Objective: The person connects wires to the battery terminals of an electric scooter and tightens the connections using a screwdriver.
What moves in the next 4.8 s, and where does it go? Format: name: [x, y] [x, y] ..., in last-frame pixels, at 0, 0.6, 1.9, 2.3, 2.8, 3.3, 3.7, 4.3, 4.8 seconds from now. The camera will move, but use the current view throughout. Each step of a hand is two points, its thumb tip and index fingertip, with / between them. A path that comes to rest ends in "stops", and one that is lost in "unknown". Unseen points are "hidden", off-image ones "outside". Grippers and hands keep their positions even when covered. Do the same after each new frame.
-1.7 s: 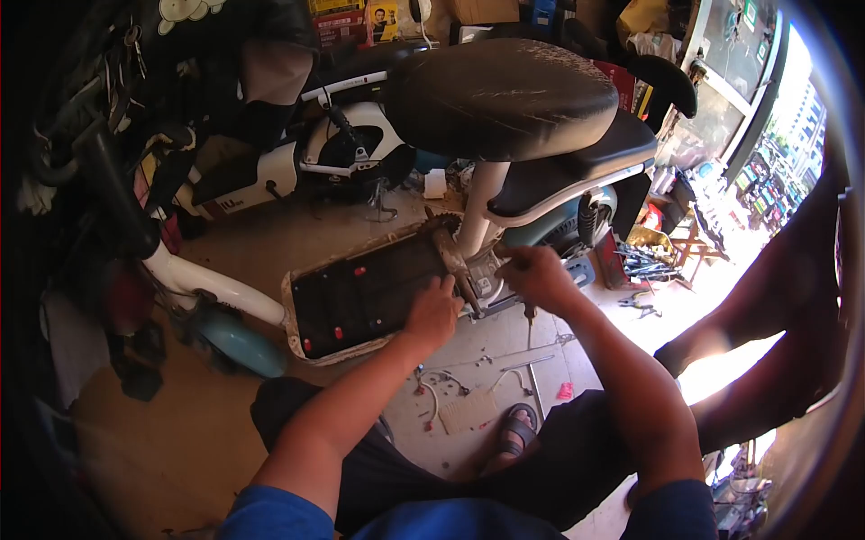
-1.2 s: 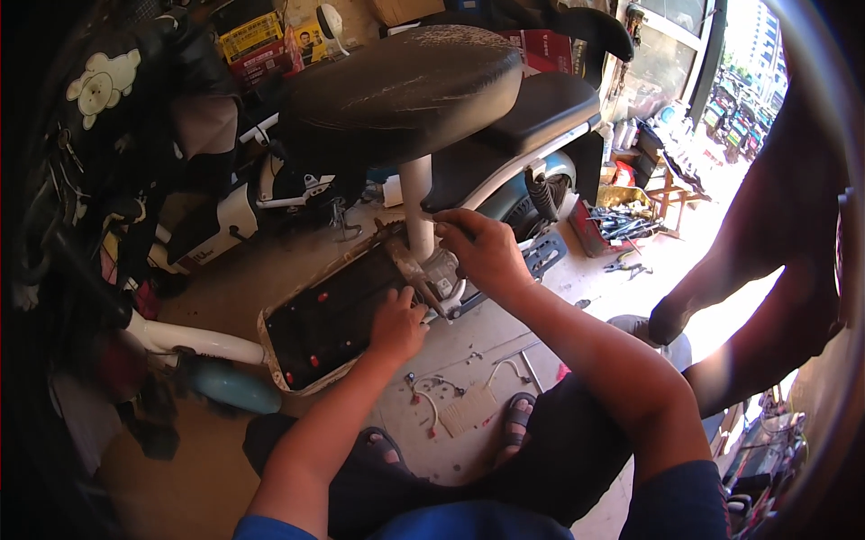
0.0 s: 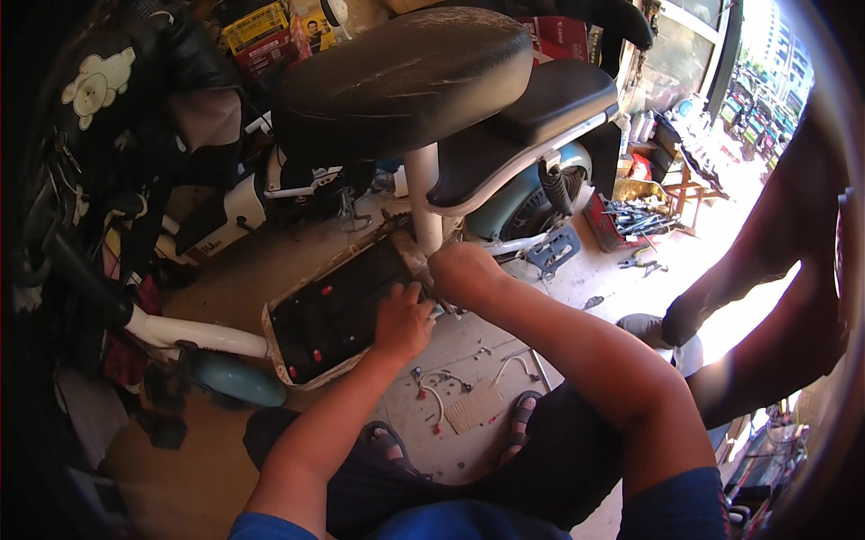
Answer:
screwdriver with red and yellow handle: hidden hidden [419, 295] [412, 282] [417, 287] [468, 255] [545, 260] [515, 235] [458, 275]
left hand: [431, 322]/[431, 308] [426, 316]/[420, 290] [390, 277]/[392, 276] [387, 277]/[390, 275] [392, 279]/[394, 277] [416, 386]/[414, 378] [425, 378]/[420, 365] [443, 388]/[443, 381] [455, 387]/[456, 377]
right hand: [438, 285]/[445, 281] [456, 277]/[462, 270] [407, 329]/[408, 312] [406, 290]/[411, 270] [411, 295]/[415, 279] [410, 315]/[406, 287] [469, 303]/[467, 268] [459, 284]/[459, 261] [455, 312]/[456, 306]

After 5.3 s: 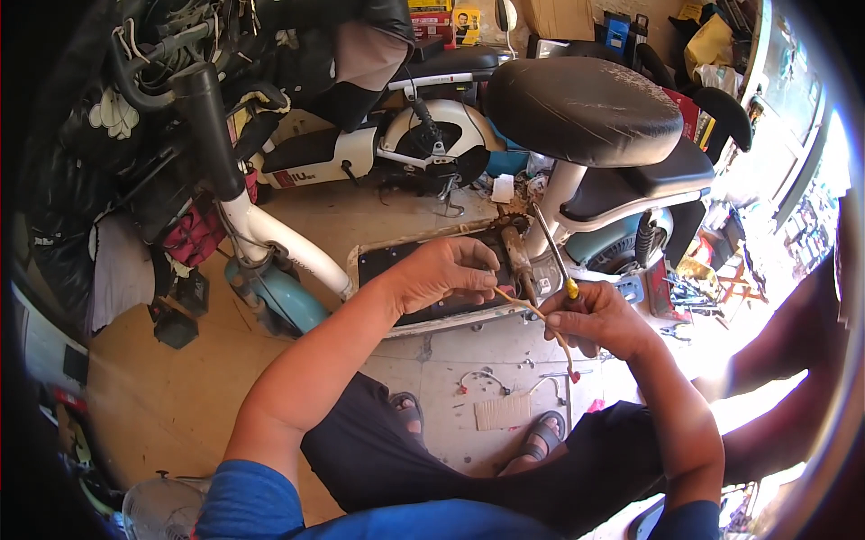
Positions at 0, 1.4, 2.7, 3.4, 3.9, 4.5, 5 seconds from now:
screwdriver with red and yellow handle: [570, 286] [573, 280] [563, 302] [559, 303] [561, 303] [562, 302] [555, 308]
yellow jumper wire with red terminal cap: [539, 315] [512, 264] [524, 354] [519, 354] [511, 350] [526, 352] [524, 347]
left hand: [493, 278]/[494, 269] [447, 240]/[450, 226] [540, 368]/[536, 363] [532, 368]/[534, 360] [531, 353]/[533, 352] [542, 359]/[536, 358] [539, 352]/[537, 336]
right hand: [553, 324]/[543, 314] [547, 305]/[547, 303] [542, 339]/[545, 327] [539, 336]/[544, 329] [541, 342]/[544, 333] [546, 339]/[546, 326] [542, 335]/[551, 324]

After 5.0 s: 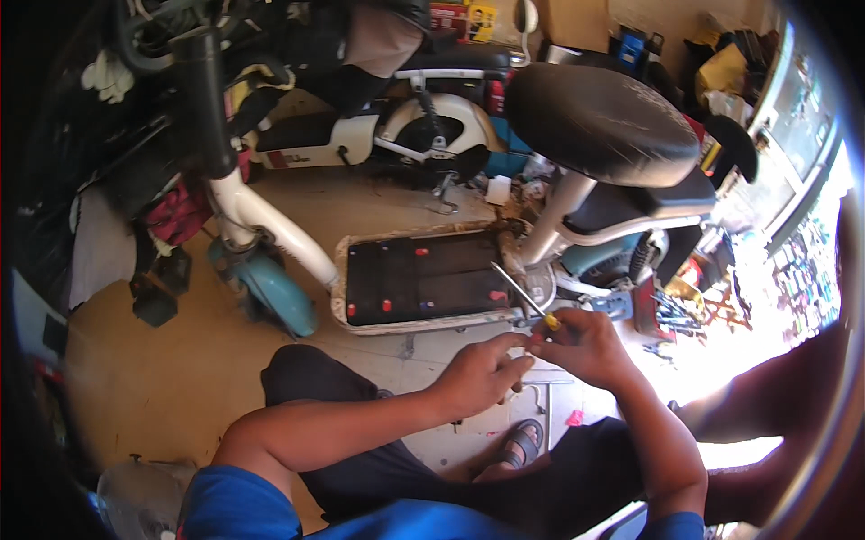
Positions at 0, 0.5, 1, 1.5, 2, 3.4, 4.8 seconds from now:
yellow jumper wire with red terminal cap: [522, 362] [520, 358] [520, 359] [520, 361] [523, 363] [517, 359] [509, 333]
left hand: [530, 365]/[528, 347] [527, 365]/[527, 351] [525, 360]/[528, 356] [529, 364]/[530, 362] [533, 360]/[533, 365] [532, 362]/[529, 359] [496, 352]/[517, 334]

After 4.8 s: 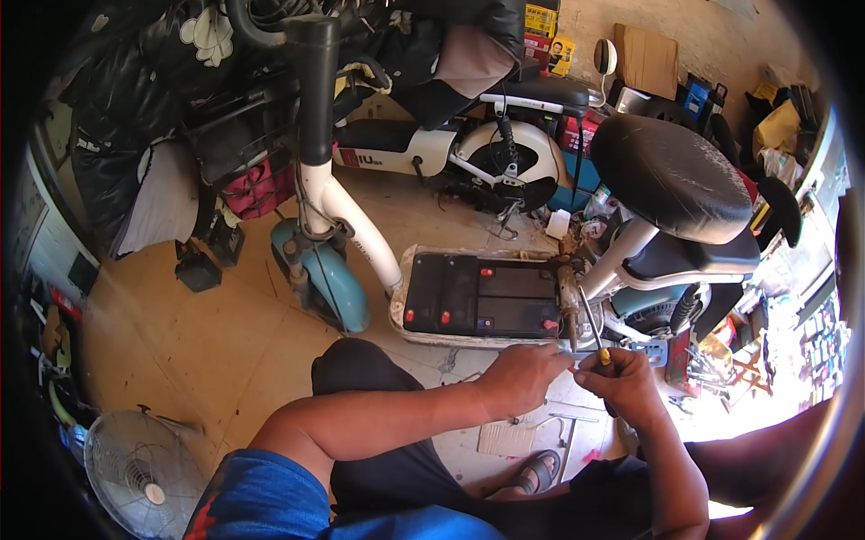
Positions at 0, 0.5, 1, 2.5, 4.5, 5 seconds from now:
screwdriver with red and yellow handle: [604, 355] [608, 356] [623, 340] [539, 396] hidden [640, 358]
yellow jumper wire with red terminal cap: [560, 360] [565, 372] [563, 361] [557, 289] [601, 392] [537, 410]
left hand: [544, 377]/[566, 363] [566, 374]/[569, 365] [561, 364]/[563, 355] [550, 289]/[554, 285] [597, 388]/[599, 391] [561, 359]/[573, 363]
right hand: [579, 379]/[584, 374] [584, 379]/[590, 374] [611, 344]/[604, 337] [530, 401]/[535, 401] [555, 418]/[558, 416] [590, 380]/[591, 378]

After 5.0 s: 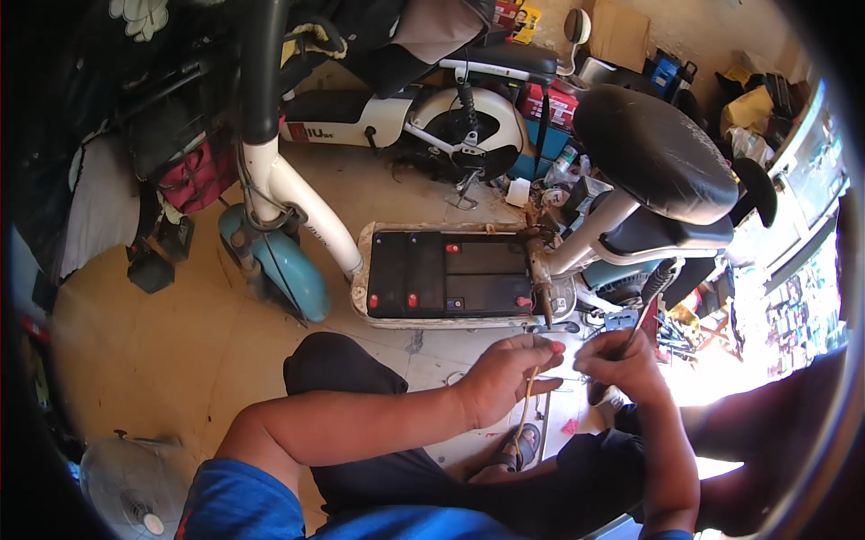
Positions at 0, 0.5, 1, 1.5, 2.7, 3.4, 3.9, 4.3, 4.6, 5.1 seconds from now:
screwdriver with red and yellow handle: [630, 340] [603, 368] [619, 381] [621, 377] [576, 406] [585, 393] [603, 375] [608, 361] [655, 380] [606, 397]
yellow jumper wire with red terminal cap: [527, 398] [508, 394] [549, 364] [531, 396] [555, 360] [549, 367] [548, 370] [544, 374] [522, 376] [527, 353]
small terminal screw: [574, 359] [548, 372] [563, 366] [566, 367] [562, 358] [565, 359] [564, 357] [559, 360] [542, 352] [548, 329]
left hand: [548, 344]/[561, 348] [542, 351]/[549, 354] [557, 363]/[552, 370] [562, 359]/[560, 369] [553, 361]/[561, 356] [562, 358]/[570, 356] [557, 360]/[566, 353] [556, 367]/[564, 359] [540, 356]/[546, 354] [545, 329]/[549, 326]
right hand: [579, 364]/[579, 361] [558, 374]/[561, 368] [573, 371]/[575, 358] [568, 376]/[575, 369] [575, 378]/[565, 363] [576, 368]/[577, 360] [577, 366]/[576, 359] [564, 362]/[576, 351] [666, 316]/[655, 311] [595, 383]/[587, 405]

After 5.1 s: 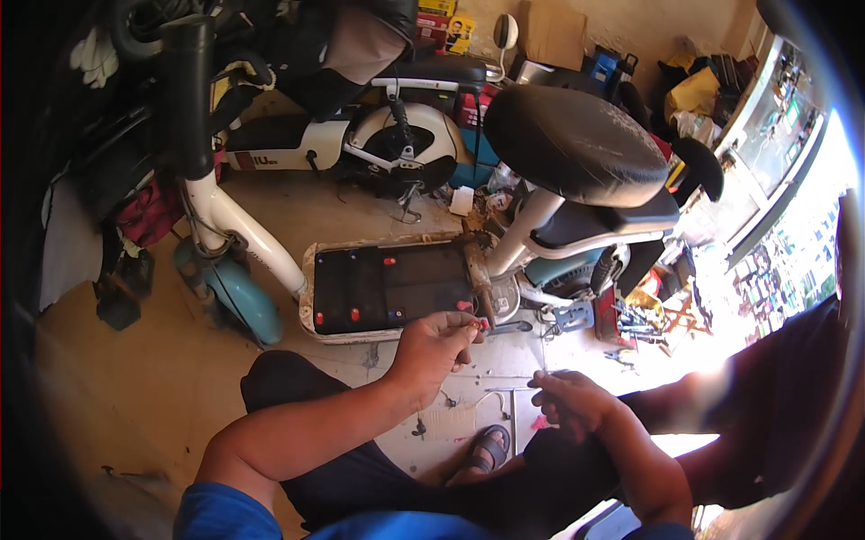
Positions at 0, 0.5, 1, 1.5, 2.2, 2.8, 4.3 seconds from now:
screwdriver with red and yellow handle: [554, 385] [548, 312] [521, 350] [510, 355] [437, 243] [426, 238] [393, 221]
yellow jumper wire with red terminal cap: [461, 351] [469, 332] [451, 310] [446, 312] [383, 255] stops
small terminal screw: [478, 325] [471, 328] [453, 306] [448, 309] hidden hidden hidden
left hand: [475, 325]/[480, 323] [466, 331]/[472, 324] [450, 310]/[453, 303] [442, 314]/[445, 305] [386, 251]/[389, 252] [388, 254]/[393, 257] [377, 259]/[378, 258]
right hand: [540, 373]/[537, 395] [560, 368]/[571, 329] [553, 387]/[564, 373] [553, 392]/[545, 386] [450, 249]/[454, 228] [434, 241]/[441, 231] [385, 208]/[385, 163]

